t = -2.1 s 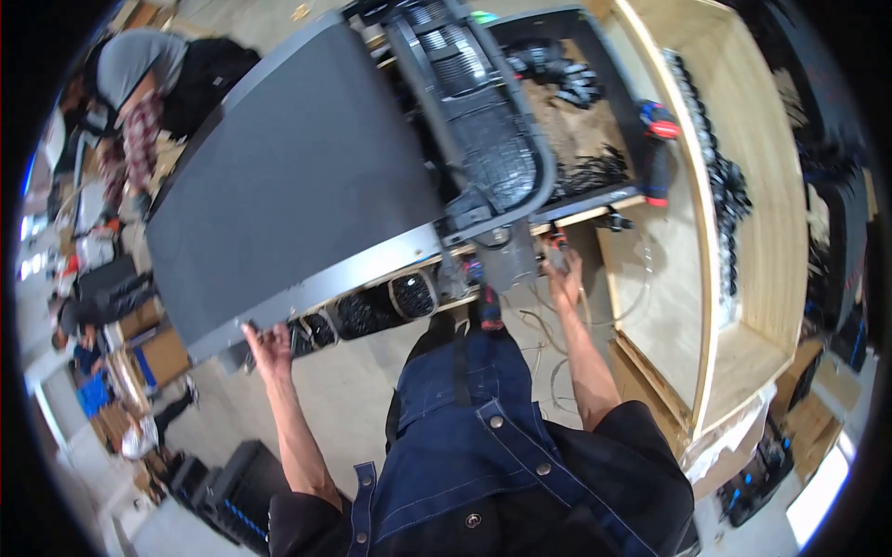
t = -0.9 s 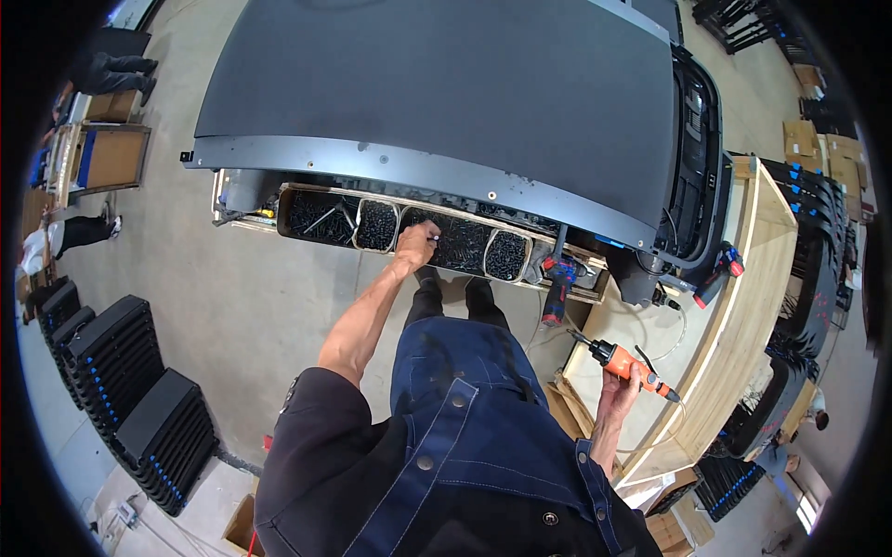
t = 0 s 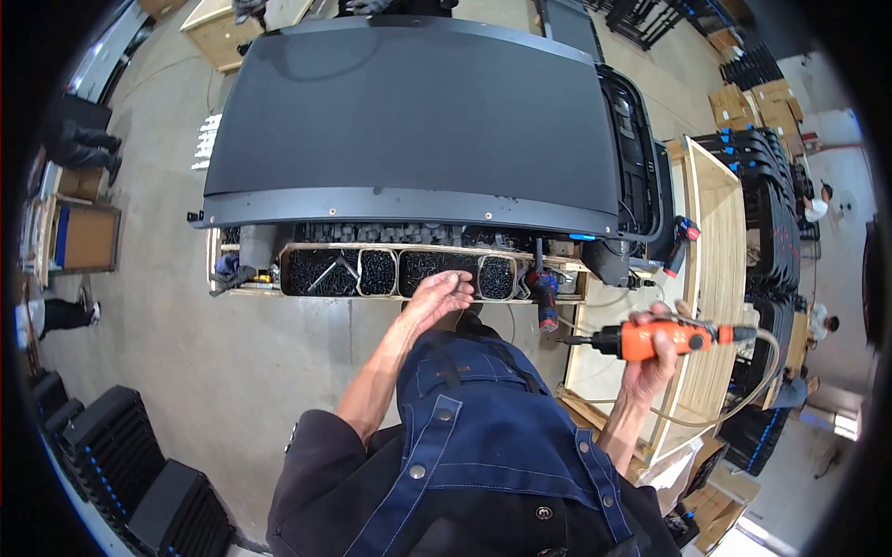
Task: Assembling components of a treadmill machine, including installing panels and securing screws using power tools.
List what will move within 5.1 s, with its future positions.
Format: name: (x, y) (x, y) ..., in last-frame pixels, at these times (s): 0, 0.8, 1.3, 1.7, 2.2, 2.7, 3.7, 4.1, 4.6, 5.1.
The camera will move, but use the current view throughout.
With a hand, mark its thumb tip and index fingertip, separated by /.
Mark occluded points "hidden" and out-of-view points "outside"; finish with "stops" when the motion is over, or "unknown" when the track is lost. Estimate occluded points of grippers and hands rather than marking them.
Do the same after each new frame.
orange pneumatic screwdriver: (661, 338) (653, 310) (684, 292) (703, 265) (662, 216) (669, 218) (661, 242) (629, 229) (554, 189) (564, 195)
handful of small black screws: (459, 285) (548, 308) (591, 281) (603, 258) (590, 274) (587, 278) (554, 258) (507, 237) (492, 269) (457, 270)
left hand: (454, 274)/(467, 277) (550, 312)/(553, 314) (586, 271)/(595, 276) (604, 240)/(612, 247) (592, 252)/(599, 259) (585, 271)/(588, 276) (549, 254)/(551, 253) (496, 224)/(509, 229) (490, 256)/(505, 249) (453, 265)/(464, 256)
right hand: (662, 335)/(677, 304) (656, 302)/(666, 281) (692, 283)/(696, 270) (692, 255)/(707, 242) (636, 218)/(648, 192) (636, 218)/(654, 197) (661, 233)/(664, 210) (600, 222)/(623, 194) (507, 195)/(526, 164) (526, 195)/(547, 158)

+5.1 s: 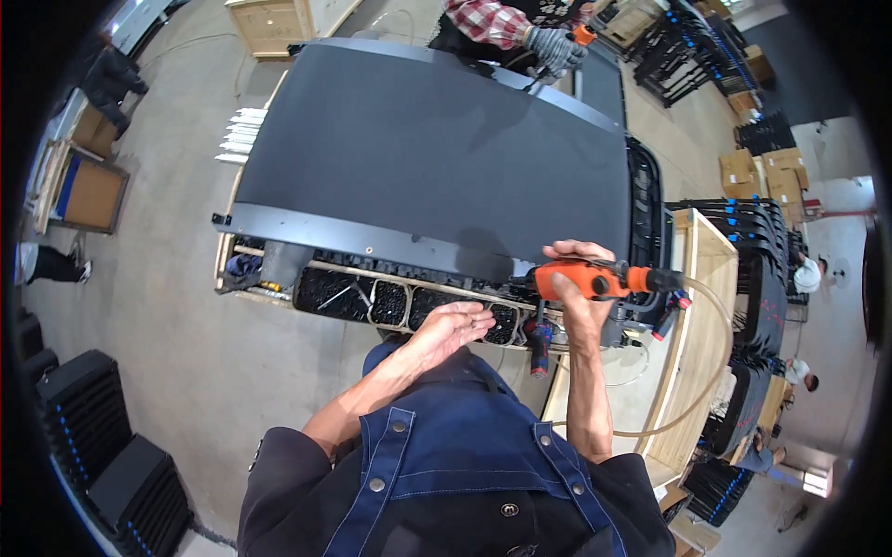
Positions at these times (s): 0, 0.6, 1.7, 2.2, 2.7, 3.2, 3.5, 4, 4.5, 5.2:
orange pneumatic screwdriver: (588, 281) (585, 294) (395, 239) (397, 226) (452, 271) (442, 265) (375, 245) (242, 207) (224, 198) (530, 391)
handful of small black screws: (474, 320) (467, 306) (384, 313) (372, 313) (361, 313) (347, 293) (313, 271) (268, 233) hidden hidden
left hand: (472, 317)/(481, 308) (459, 308)/(467, 302) (383, 300)/(399, 292) (363, 319)/(378, 306) (350, 304)/(360, 298) (333, 287)/(351, 287) (298, 268)/(315, 268) (258, 227)/(272, 226) (264, 261)/(282, 266) (392, 319)/(404, 320)
right hand: (557, 277)/(581, 248) (578, 291)/(590, 260) (351, 243)/(360, 211) (356, 232)/(365, 192) (415, 273)/(437, 236) (417, 268)/(439, 224) (350, 246)/(376, 202) (221, 218)/(229, 180) (209, 219)/(202, 188) (535, 377)/(551, 380)

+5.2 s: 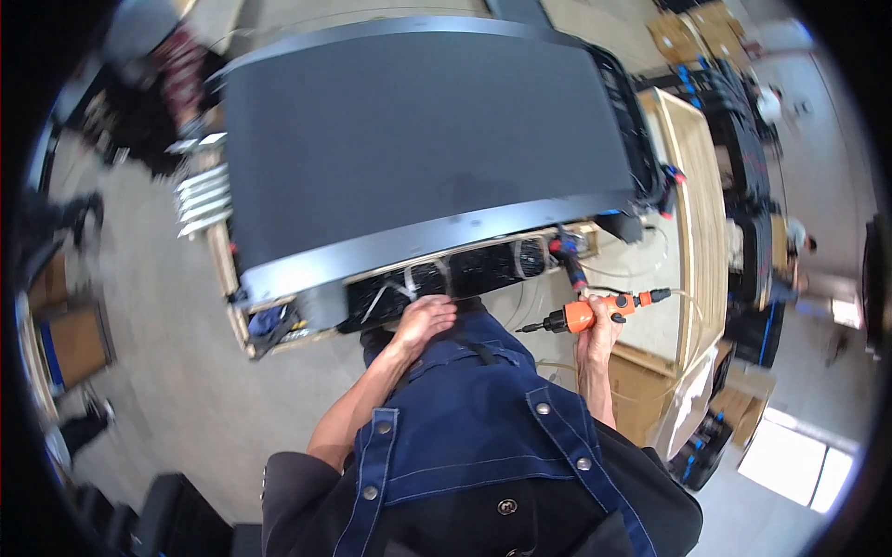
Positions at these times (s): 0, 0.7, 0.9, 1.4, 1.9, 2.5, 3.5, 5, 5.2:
orange pneumatic screwdriver: (592, 312) (618, 240) (603, 237) stops
metal roller with black pulley: hidden hidden hidden (675, 310) (675, 310) (665, 296) (772, 258) (715, 231) (720, 227)
left hand: (439, 303)/(448, 298) (426, 286)/(428, 288) (436, 302)/(439, 304) (582, 271)/(573, 271) (693, 264)/(693, 259) (683, 259)/(684, 256) (724, 277)/(717, 262) (681, 222)/(659, 204) (685, 221)/(661, 203)
right hand: (594, 299)/(605, 295) (606, 243)/(614, 235) (595, 235)/(597, 231) (647, 286)/(643, 278) (643, 320)/(641, 323) (626, 312)/(622, 313) (691, 218)/(679, 212) (690, 226)/(688, 219) (682, 223)/(685, 219)

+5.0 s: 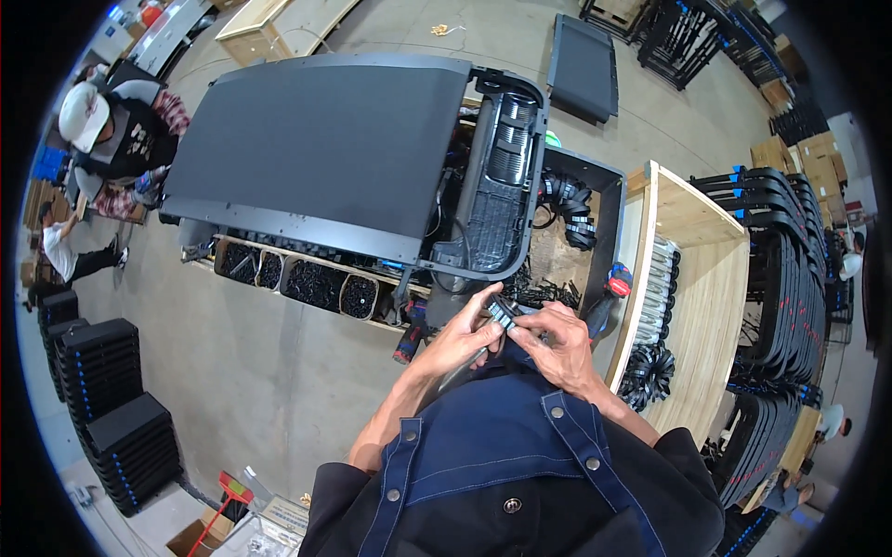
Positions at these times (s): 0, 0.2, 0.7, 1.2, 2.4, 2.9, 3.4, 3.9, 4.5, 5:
metal roller with black pulley: (481, 341) (472, 331) (429, 88) (431, 39) (441, 112) (475, 132) (506, 120) (511, 118) (507, 124) (503, 146)
black rubber drive belt loop: (502, 315) (496, 310) (549, 128) (517, 48) hidden hidden hidden hidden hidden hidden
long black bolt: hidden hidden hidden hidden hidden hidden hidden hidden (511, 279) (475, 260)
left hand: (503, 324)/(500, 289) (490, 317)/(493, 285) (538, 108)/(522, 86) (422, 77)/(420, 67) (410, 272)/(409, 275) (456, 261)/(448, 262) (448, 264)/(435, 262) (445, 259)/(434, 257) (447, 245)/(464, 237) (438, 250)/(450, 249)
right hand: (514, 337)/(522, 325) (510, 328)/(527, 327) (527, 127)/(536, 119) (500, 32)/(506, 55) (466, 57)/(489, 75) (505, 66)/(510, 82) (539, 79)/(536, 82) (524, 270)/(532, 262) (529, 266)/(523, 267) (488, 271)/(492, 270)

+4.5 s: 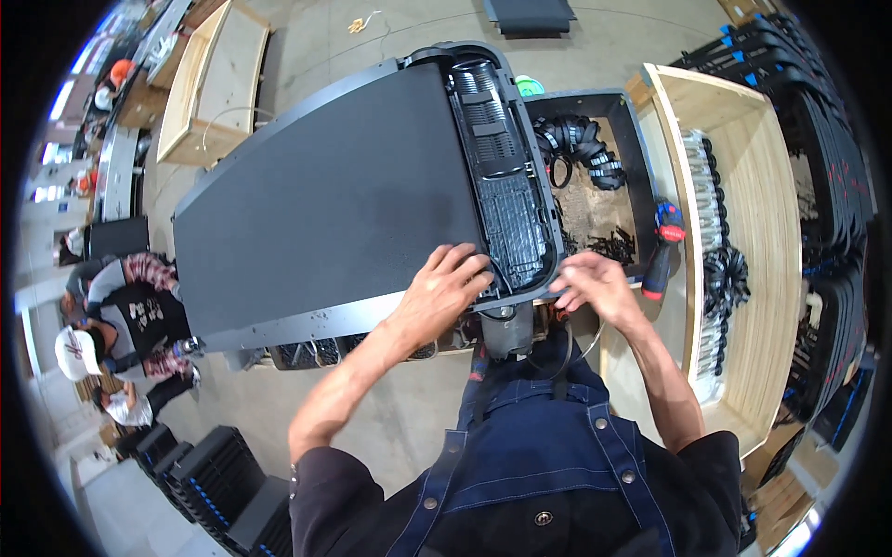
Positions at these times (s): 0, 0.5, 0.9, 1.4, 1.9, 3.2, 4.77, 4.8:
long black bolt: (555, 290) (509, 288) (496, 295) hidden hidden hidden hidden hidden
blue and red cordless drill: (665, 241) (665, 241) (665, 241) (665, 241) (688, 268) (628, 297) (666, 239) (664, 239)
left hand: (473, 291)/(487, 276) (467, 292)/(479, 286) (469, 303)/(483, 292) (468, 298)/(472, 295) (474, 296)/(473, 294) (467, 304)/(476, 291) (367, 279)/(348, 260) (365, 282)/(346, 263)
right hand: (569, 270)/(563, 269) (527, 293)/(531, 290) (513, 297)/(516, 294) (541, 292)/(542, 270) (672, 272)/(683, 264) (615, 326)/(615, 310) (654, 243)/(665, 235) (653, 244)/(664, 234)

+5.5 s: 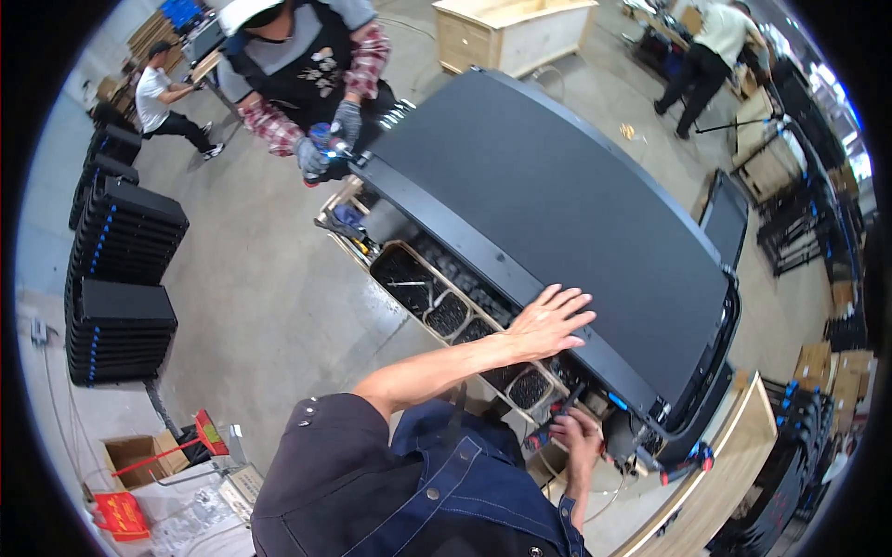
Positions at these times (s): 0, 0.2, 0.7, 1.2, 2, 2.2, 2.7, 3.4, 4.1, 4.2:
treadmill deck: (557, 237) (557, 237) (562, 204) (538, 252) (608, 211) (588, 248) (575, 303) (558, 284) (564, 270) (561, 270)
left hand: (580, 343)/(593, 313) (512, 303)/(520, 262) (490, 297)/(513, 258) (515, 276)/(531, 239) (659, 20)/(647, 5) (660, 76)/(647, 66) (612, 152)/(619, 143) (510, 230)/(513, 207) (517, 231)/(523, 210) (517, 231)/(523, 210)
right hand: (570, 419)/(570, 411) (561, 353)/(553, 338) (562, 326)/(558, 321) (652, 456)/(630, 429) (627, 295)/(624, 277) (598, 343)/(597, 324) (594, 472)/(594, 458) (575, 416)/(574, 399) (595, 376)/(594, 363) (598, 372)/(598, 360)

